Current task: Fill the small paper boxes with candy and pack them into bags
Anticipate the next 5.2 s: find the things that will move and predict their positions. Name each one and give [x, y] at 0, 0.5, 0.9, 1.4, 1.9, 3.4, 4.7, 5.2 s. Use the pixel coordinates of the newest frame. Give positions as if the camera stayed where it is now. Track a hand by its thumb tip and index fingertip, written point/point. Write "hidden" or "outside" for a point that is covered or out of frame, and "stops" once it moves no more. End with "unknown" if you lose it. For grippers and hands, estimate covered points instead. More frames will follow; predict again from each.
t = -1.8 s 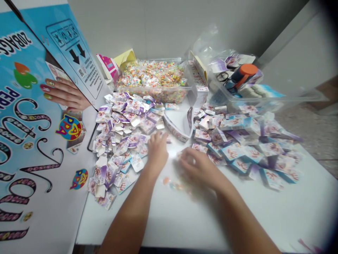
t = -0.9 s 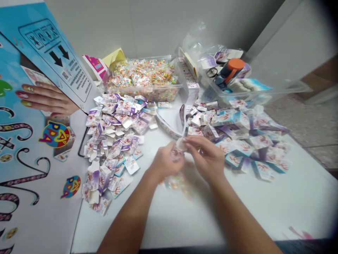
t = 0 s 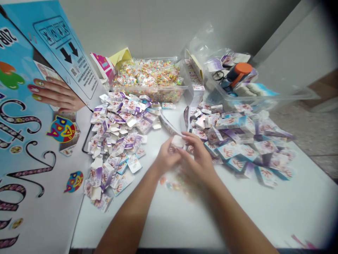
small purple and white paper box: [177, 145] [173, 150] [173, 154] [175, 151] [173, 152] [172, 150] [176, 150] [177, 155]
right hand: [182, 151]/[180, 142] [178, 154]/[175, 148] [179, 153]/[176, 150] [177, 151]/[178, 147] [178, 152]/[177, 154] [176, 154]/[174, 155] [176, 149]/[178, 152] [180, 152]/[180, 153]

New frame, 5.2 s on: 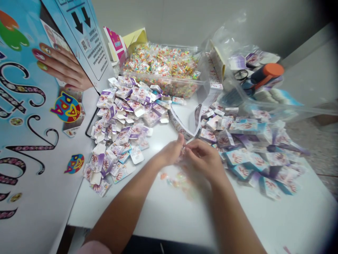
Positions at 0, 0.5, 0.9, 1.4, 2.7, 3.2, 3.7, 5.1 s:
small purple and white paper box: [183, 152] [182, 153] [179, 148] [233, 141] hidden hidden hidden hidden
left hand: [183, 134]/[187, 154] [182, 133]/[186, 153] [172, 129]/[185, 148] [167, 126]/[179, 141] [172, 127]/[182, 141] [174, 128]/[181, 141] [180, 131]/[180, 140] [181, 135]/[180, 135]
right hand: [186, 149]/[186, 151] [185, 150]/[185, 152] [180, 151]/[177, 148] [247, 142]/[249, 146] [189, 139]/[187, 138] [184, 134]/[191, 136] [189, 144]/[190, 150] [185, 149]/[183, 147]

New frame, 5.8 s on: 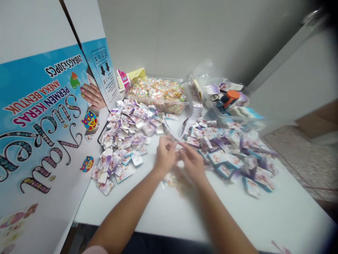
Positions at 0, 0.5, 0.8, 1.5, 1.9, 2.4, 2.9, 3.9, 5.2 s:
small blue and white paper box: [137, 159] [138, 159] [139, 159] [139, 170] [143, 167] hidden hidden [141, 167] [141, 167]
small white printed paper box: hidden hidden hidden hidden hidden hidden [146, 155] [171, 155] [173, 160]
short piece of nail sticker sheet: [178, 147] [184, 155] [187, 160] [194, 169] [202, 166] [205, 166] [205, 166] [185, 155] [180, 155]
left hand: [175, 142]/[172, 139] [140, 163]/[139, 158] [139, 162]/[142, 158] [139, 169]/[144, 169] [145, 166]/[146, 163] [150, 164]/[149, 167] [150, 162]/[148, 160] [178, 153]/[172, 152] [182, 165]/[177, 163]
right hand: [180, 150]/[178, 141] [204, 187]/[199, 175] [189, 172]/[187, 166] [196, 173]/[200, 180] [202, 171]/[208, 179] [207, 171]/[213, 178] [208, 172]/[214, 179] [185, 157]/[183, 152] [183, 154]/[181, 153]

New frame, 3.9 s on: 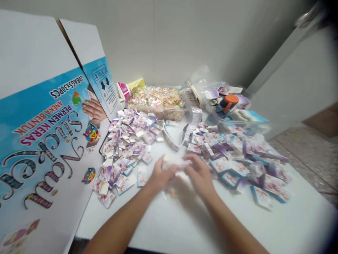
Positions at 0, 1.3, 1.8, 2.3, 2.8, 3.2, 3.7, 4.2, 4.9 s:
left hand: [178, 163]/[172, 160] [182, 175]/[178, 172] [181, 171]/[173, 177] [175, 166]/[170, 176] [166, 159]/[169, 170] [181, 172]/[175, 170] [179, 177]/[179, 165] [178, 174]/[177, 167] [168, 161]/[171, 160]
right hand: [185, 166]/[183, 160] [183, 163]/[180, 162] [181, 163]/[180, 158] [178, 166]/[180, 157] [173, 169]/[168, 159] [174, 169]/[174, 165] [176, 171]/[171, 172] [174, 169]/[169, 169] [170, 172]/[166, 168]

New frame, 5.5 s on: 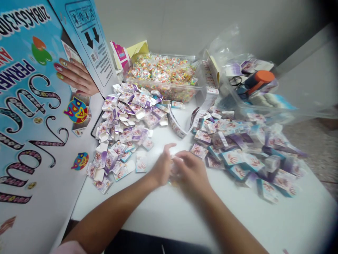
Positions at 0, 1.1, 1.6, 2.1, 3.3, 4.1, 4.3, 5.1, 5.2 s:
long strip of nail stickers: [180, 131] [180, 131] [180, 131] [180, 131] [181, 133] [181, 139] [182, 146] [179, 136] [179, 133]
small white printed paper box: [175, 165] [259, 143] hidden hidden hidden hidden hidden hidden hidden
left hand: [167, 148]/[176, 146] [162, 146]/[172, 145] [163, 147]/[173, 146] [161, 148]/[171, 147] [173, 170]/[178, 158] [172, 156]/[173, 149] [175, 155]/[170, 139] [179, 156]/[173, 143] [183, 160]/[174, 143]
right hand: [175, 159]/[174, 160] [252, 145]/[262, 143] [208, 148]/[207, 141] [188, 153]/[185, 150] [185, 140]/[187, 140] [192, 145]/[191, 147] [200, 150]/[198, 150] [176, 153]/[173, 148] [181, 151]/[178, 148]

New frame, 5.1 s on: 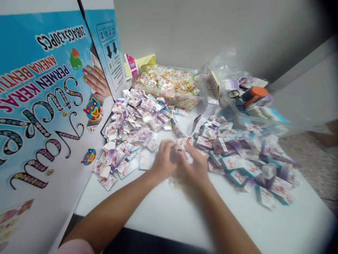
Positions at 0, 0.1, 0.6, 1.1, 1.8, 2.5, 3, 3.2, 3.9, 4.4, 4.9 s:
small lilac printed paper box: [152, 145] [152, 145] [152, 145] [152, 145] [152, 145] [152, 145] [152, 145] [156, 146] [161, 145] [168, 151] [176, 156]
short piece of nail sticker sheet: hidden [183, 143] [195, 152] [177, 156] [184, 167] [180, 155] [195, 145] [193, 148] [186, 155] [188, 150] [186, 150]
left hand: [182, 157]/[177, 144] [186, 161]/[178, 145] [183, 156]/[180, 157] [171, 146]/[173, 142] [188, 158]/[189, 158] [177, 155]/[176, 153] [178, 161]/[170, 152] [179, 162]/[175, 154] [170, 158]/[170, 157] [179, 163]/[175, 159] [176, 164]/[174, 155]
right hand: [179, 154]/[177, 149] [185, 152]/[182, 149] [203, 145]/[205, 137] [179, 165]/[174, 155] [187, 150]/[185, 152] [182, 155]/[174, 153] [197, 146]/[195, 142] [198, 154]/[190, 157] [188, 163]/[186, 167] [188, 155]/[185, 146] [189, 150]/[186, 145]

